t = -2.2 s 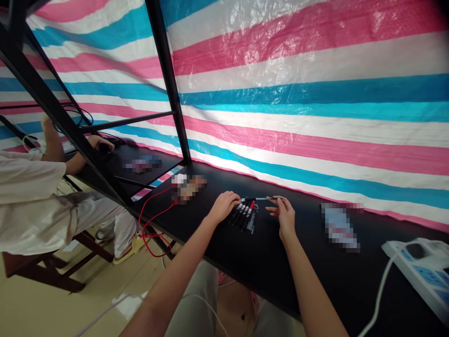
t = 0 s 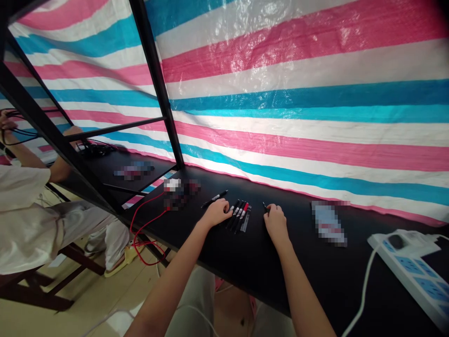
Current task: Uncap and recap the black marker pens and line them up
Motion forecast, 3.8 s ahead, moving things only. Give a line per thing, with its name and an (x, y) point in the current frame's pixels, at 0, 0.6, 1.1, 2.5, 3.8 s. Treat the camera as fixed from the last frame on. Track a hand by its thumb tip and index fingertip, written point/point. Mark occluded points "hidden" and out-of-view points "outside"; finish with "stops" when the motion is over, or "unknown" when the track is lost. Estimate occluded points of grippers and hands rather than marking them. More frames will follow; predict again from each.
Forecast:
black pen: (232, 212) (227, 207) (221, 200) (233, 204) (218, 197)
thin pen refill: (267, 210) (273, 209) (269, 208) (265, 201) hidden
left hand: (232, 211)/(226, 213) (228, 208)/(224, 209) (223, 199)/(221, 201) (234, 207)/(235, 204) (219, 199)/(218, 199)
right hand: (268, 213)/(267, 209) (273, 212)/(276, 213) (272, 211)/(275, 212) (265, 200)/(260, 199) (251, 209)/(247, 211)

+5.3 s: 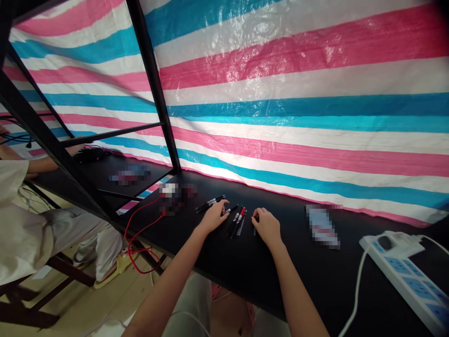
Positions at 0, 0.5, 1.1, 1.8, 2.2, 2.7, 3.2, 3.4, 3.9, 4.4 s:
black pen: (228, 212) (227, 209) (226, 205) (228, 206) (229, 207) (226, 201) (221, 198) (218, 199) (214, 202) (215, 202)
thin pen refill: (254, 224) (270, 216) (254, 204) (257, 203) (256, 204) hidden hidden hidden hidden hidden
left hand: (228, 214)/(230, 204) (228, 209)/(228, 210) (226, 206)/(228, 206) (228, 208)/(231, 207) (229, 208)/(230, 207) (224, 203)/(226, 201) (220, 200)/(222, 198) (219, 201)/(219, 199) (216, 204)/(216, 204) (215, 205)/(216, 203)
right hand: (255, 217)/(255, 218) (272, 219)/(274, 219) (259, 205)/(255, 203) (262, 204)/(258, 203) (261, 203)/(257, 203) (254, 205)/(246, 203) (251, 207)/(244, 207) (250, 208)/(243, 210) (250, 210)/(243, 211) (253, 213)/(250, 214)

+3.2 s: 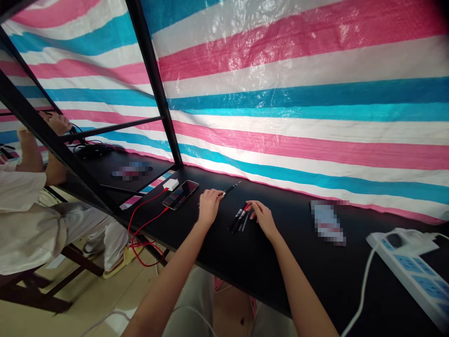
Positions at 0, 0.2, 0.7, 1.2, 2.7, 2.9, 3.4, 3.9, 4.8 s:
black pen: (223, 194) (220, 195) (216, 197) (217, 198) (213, 200) stops
black pen: (238, 215) (238, 215) (238, 215) (238, 215) (232, 210) (235, 207) (236, 204) stops
thin pen refill: (245, 221) (245, 221) (245, 221) (246, 220) (271, 211) (265, 208) (270, 199) stops
left hand: (222, 196)/(224, 194) (221, 196)/(221, 195) (218, 199)/(218, 199) (217, 200)/(217, 199) (233, 212)/(230, 213) (234, 211)/(231, 212) (235, 206)/(234, 206) stops
right hand: (254, 203)/(247, 203) (252, 204)/(245, 205) (252, 206)/(245, 207) (255, 209)/(252, 210) (272, 212)/(273, 214) (264, 211)/(265, 215) (273, 199)/(270, 198) stops

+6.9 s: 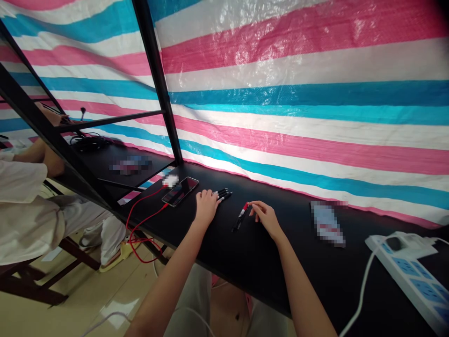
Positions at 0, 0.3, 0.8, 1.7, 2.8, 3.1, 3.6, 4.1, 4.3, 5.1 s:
red pen: (241, 215) (241, 215) (239, 212) (238, 211) (236, 202) (237, 202) (237, 203) (235, 201) (235, 200) (229, 205)
thin pen refill: (241, 220) (241, 220) (242, 220) (263, 210) (268, 198) (269, 197) (267, 198) hidden hidden hidden
left hand: (221, 199)/(217, 199) (218, 200)/(215, 199) (239, 218)/(240, 210) (236, 212)/(233, 211) (232, 204)/(232, 206) (233, 205)/(234, 207) (232, 205)/(233, 207) (231, 204)/(233, 206) (231, 204)/(232, 205) (230, 207)/(225, 208)
right hand: (254, 204)/(248, 205) (253, 205)/(247, 206) (246, 217)/(245, 218) (267, 212)/(264, 210) (274, 197)/(270, 197) (274, 197)/(269, 197) (272, 198)/(269, 197) (255, 202)/(251, 195) (262, 199)/(257, 194) (260, 203)/(256, 197)

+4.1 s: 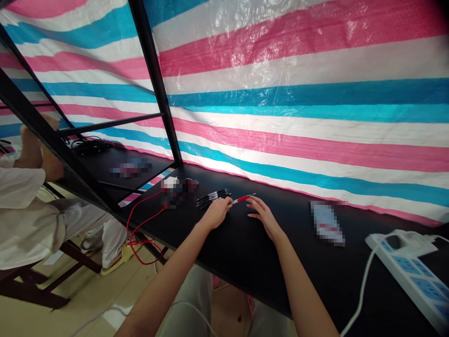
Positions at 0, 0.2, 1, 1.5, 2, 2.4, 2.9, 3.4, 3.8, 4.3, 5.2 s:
red pen: (235, 201) (234, 201) (229, 206) (223, 202) stops
left hand: (231, 205)/(233, 206) (231, 204)/(232, 206) (230, 208)/(225, 209) (223, 204)/(218, 205) (221, 202)/(218, 203) (229, 208)/(227, 211) (223, 202)/(230, 200) (220, 201)/(226, 200) (211, 202)/(220, 194) (213, 203)/(221, 196) (223, 202)/(220, 201)

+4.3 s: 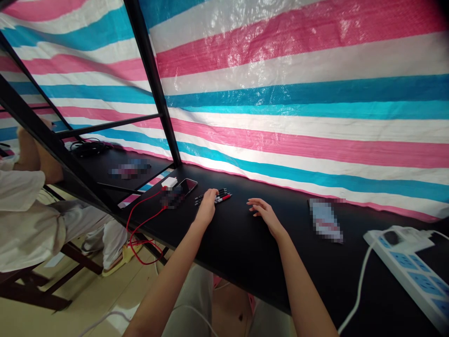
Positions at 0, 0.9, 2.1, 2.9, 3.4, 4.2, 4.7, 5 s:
black pen: (213, 199) (213, 199) (213, 199) (213, 199) (218, 199) (231, 206) (227, 198) (225, 197)
red pen: (219, 200) (220, 201) (230, 200) (234, 214) stops
thin pen refill: hidden hidden hidden hidden hidden (245, 204) (265, 204) (258, 217)
thin pen refill: hidden hidden (258, 197) (253, 218) (235, 218) stops
left hand: (212, 202)/(220, 196) (222, 202)/(219, 201) (230, 202)/(229, 201) (238, 208)/(229, 217) (220, 201)/(218, 199) (237, 209)/(235, 208) (228, 200)/(226, 201) (226, 200)/(223, 205)
right hand: (254, 206)/(249, 201) (253, 206)/(248, 201) (276, 196)/(268, 196) (254, 199)/(248, 202) (245, 206)/(244, 198) (251, 201)/(243, 200) (278, 198)/(272, 199) (257, 200)/(255, 202)

